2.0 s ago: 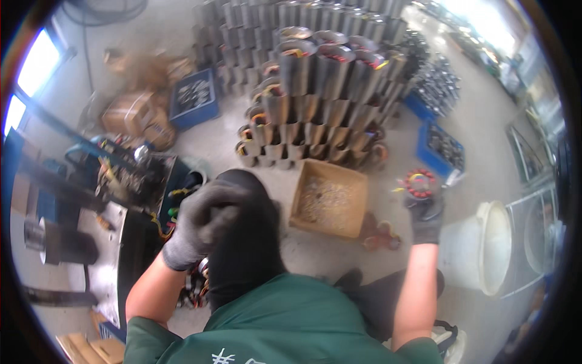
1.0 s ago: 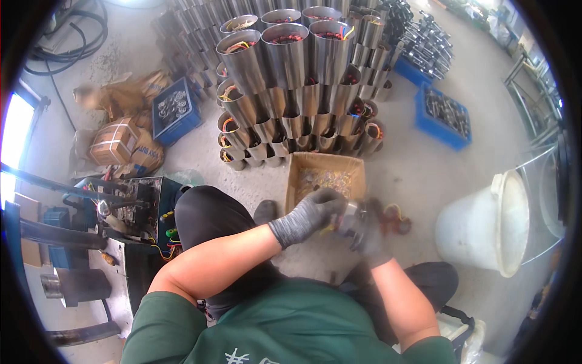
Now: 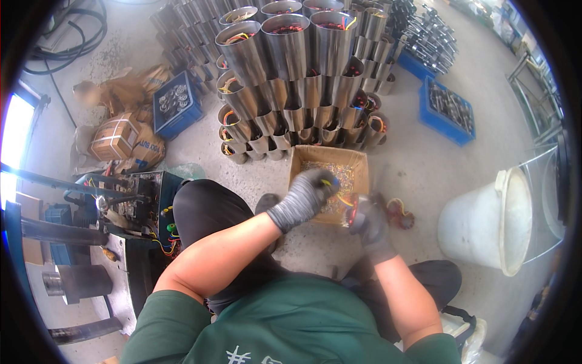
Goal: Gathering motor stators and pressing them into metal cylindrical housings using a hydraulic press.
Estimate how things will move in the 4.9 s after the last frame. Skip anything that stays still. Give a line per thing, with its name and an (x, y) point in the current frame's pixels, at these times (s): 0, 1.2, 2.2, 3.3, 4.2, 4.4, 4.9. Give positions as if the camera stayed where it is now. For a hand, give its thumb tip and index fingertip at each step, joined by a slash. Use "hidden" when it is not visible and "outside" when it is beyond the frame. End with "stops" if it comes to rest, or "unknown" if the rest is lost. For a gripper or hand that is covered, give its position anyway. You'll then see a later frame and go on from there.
motor stator with red windings and lead wires: (356, 215) (337, 211) (325, 207) (318, 214) (315, 203) (289, 165) (149, 266)
metal scissors: (376, 187) (358, 208) (345, 202) (341, 215) (394, 191) (413, 202) (386, 195)
left hand: (336, 187)/(333, 184) (336, 180)/(341, 175) (333, 195)/(334, 199) (329, 200)/(330, 200) (321, 182)/(321, 180) (253, 147)/(259, 144) (125, 254)/(130, 248)
right hand: (365, 201)/(356, 197) (350, 205)/(341, 199) (344, 224)/(339, 217) (341, 230)/(342, 216) (390, 188)/(383, 193) (405, 196)/(402, 199) (378, 193)/(390, 197)

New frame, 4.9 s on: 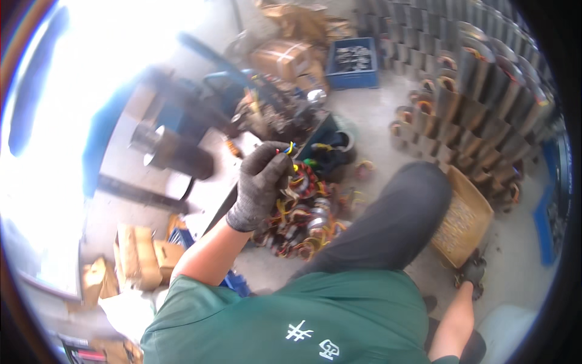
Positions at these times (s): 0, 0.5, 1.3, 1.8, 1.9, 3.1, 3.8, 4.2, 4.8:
motor stator with red windings and lead wires: (301, 182) (260, 217) hidden hidden hidden hidden hidden hidden hidden
motor stator with red windings and lead wires: hidden hidden (475, 274) (498, 253) (502, 224) (477, 251) (469, 249) (467, 247) (472, 243)
metal scissors: (478, 256) hidden hidden hidden hidden (504, 260) (491, 248) (488, 247) (497, 250)
left hand: (283, 156)/(290, 154) (264, 224)/(266, 223) (286, 199)/(288, 192) (497, 212)/(494, 210) (479, 216)/(480, 207) (471, 172)/(470, 172) (471, 236)/(475, 231) (472, 236)/(472, 233) (479, 220)/(483, 221)
right hand: (475, 249)/(479, 261) (477, 250)/(478, 256) (473, 252)/(469, 255) (498, 245)/(497, 247) (516, 235)/(511, 228) (486, 255)/(487, 253) (483, 255)/(476, 235) stops

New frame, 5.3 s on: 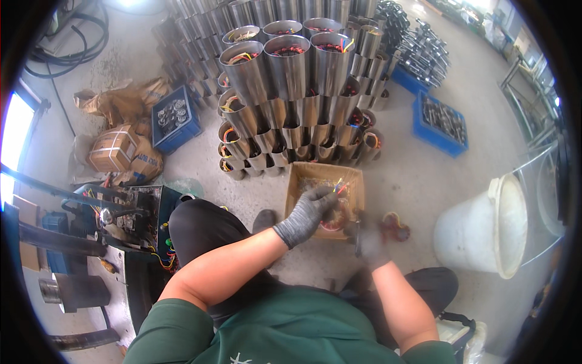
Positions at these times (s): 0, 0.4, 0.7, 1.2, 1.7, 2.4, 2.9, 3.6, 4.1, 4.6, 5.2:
motor stator with red windings and lead wires: (333, 218) (320, 219) (330, 225) (327, 222) (320, 222) (316, 225) (299, 180) (175, 299) (166, 308) hidden hidden
motor stator with red windings and lead wires: hidden hidden hidden hidden hidden hidden hidden hidden hidden (387, 219) (369, 205)
metal scissors: (357, 224) (349, 213) (346, 212) (346, 213) (350, 216) (360, 217) hidden hidden hidden hidden (402, 198)
left hand: (337, 195)/(342, 196) (335, 197)/(337, 203) (340, 205)/(340, 213) (338, 208)/(335, 215) (332, 208)/(332, 212) (327, 212)/(327, 214) (266, 156)/(272, 151) (155, 279)/(157, 278) (170, 307)/(169, 301) (175, 246)/(175, 237) (362, 229)/(364, 202)
right hand: (349, 219)/(347, 214) (345, 231)/(341, 217) (342, 234)/(339, 215) (346, 237)/(342, 220) (355, 223)/(346, 224) (353, 225)/(352, 215) (403, 208)/(396, 209) (376, 219)/(374, 224) (390, 217)/(383, 217) (379, 221)/(390, 217) (378, 207)/(392, 198)

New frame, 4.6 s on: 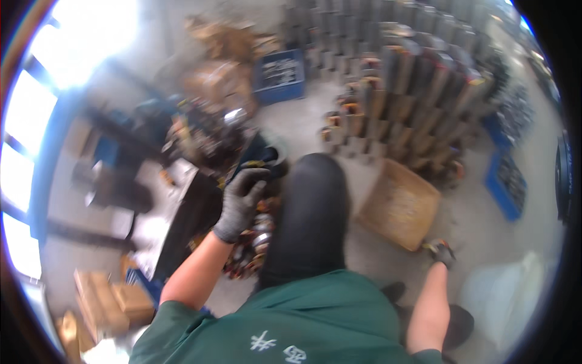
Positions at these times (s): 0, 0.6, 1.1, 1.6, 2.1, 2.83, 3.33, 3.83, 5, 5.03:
motor stator with red windings and lead wires: (438, 248) (447, 219) (447, 221) (459, 220) (429, 228) (404, 201) (396, 219) (398, 213) (397, 228) (396, 228)
metal scissors: hidden (472, 226) (467, 229) (481, 231) (452, 225) (436, 230) (426, 223) (435, 222) (410, 235) (414, 235)
left hand: (265, 183)/(268, 175) (435, 237)/(446, 213) (422, 196)/(425, 191) (404, 173)/(404, 168) (428, 216)/(434, 204) (418, 190)/(419, 193) (414, 210)/(411, 212) (409, 202)/(408, 205) (408, 223)/(407, 221) (408, 221)/(406, 220)
right hand: (432, 247)/(441, 248) (452, 224)/(464, 223) (450, 223)/(458, 222) (465, 227)/(472, 227) (436, 233)/(438, 223) (429, 230)/(430, 221) (421, 230)/(418, 223) (429, 234)/(429, 228) (404, 241)/(411, 237) (412, 236)/(414, 236)

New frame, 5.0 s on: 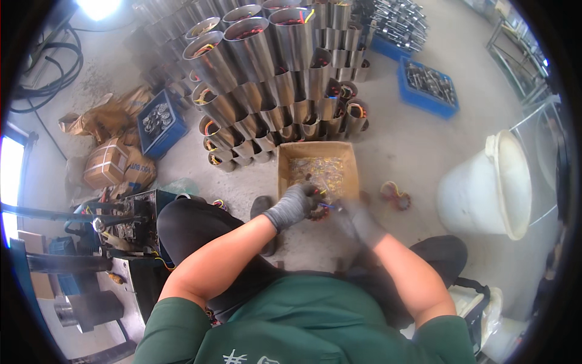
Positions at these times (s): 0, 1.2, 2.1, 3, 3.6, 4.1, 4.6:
motor stator with red windings and lead wires: (317, 209) (186, 319) hidden hidden hidden hidden hidden
motor stator with red windings and lead wires: hidden hidden (414, 170) (362, 194) (352, 197) (354, 196) (367, 191)
metal scissors: (338, 207) hidden hidden (375, 164) hidden hidden (382, 164)
left hand: (324, 197)/(324, 196) (166, 304)/(169, 304) (176, 284)/(173, 281) (350, 204)/(355, 190) (355, 210)/(355, 199) (348, 209)/(347, 198) (325, 189)/(328, 174)
right hand: (336, 209)/(340, 207) (371, 182)/(371, 185) (386, 172)/(389, 174) (370, 181)/(357, 180) (352, 191)/(342, 186) (369, 185)/(365, 178) (372, 184)/(371, 178)

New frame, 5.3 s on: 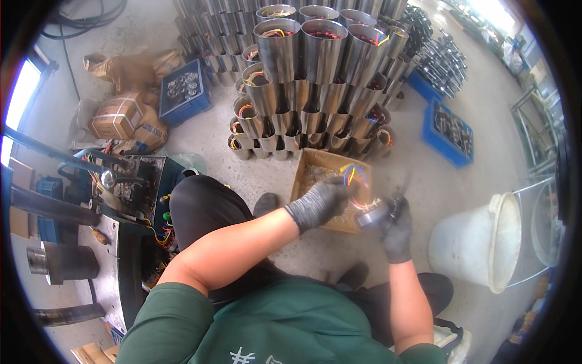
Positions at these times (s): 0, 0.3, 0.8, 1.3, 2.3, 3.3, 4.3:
motor stator with red windings and lead wires: (373, 214) (357, 208) (324, 203) (328, 206) (322, 200) (324, 210) (216, 110)
metal scissors: (400, 195) (382, 205) (360, 205) (362, 203) (354, 218) (347, 222) (413, 229)
left hand: (354, 196)/(355, 192) (354, 180)/(355, 188) (334, 177)/(336, 183) (342, 191)/(341, 193) (333, 195)/(334, 190) (338, 205)/(338, 203) (127, 156)/(120, 140)
right hand: (390, 207)/(391, 195) (380, 207)/(378, 200) (353, 225)/(355, 209) (359, 220)/(354, 213) (352, 228)/(348, 224) (349, 223)/(344, 224) (401, 227)/(403, 230)

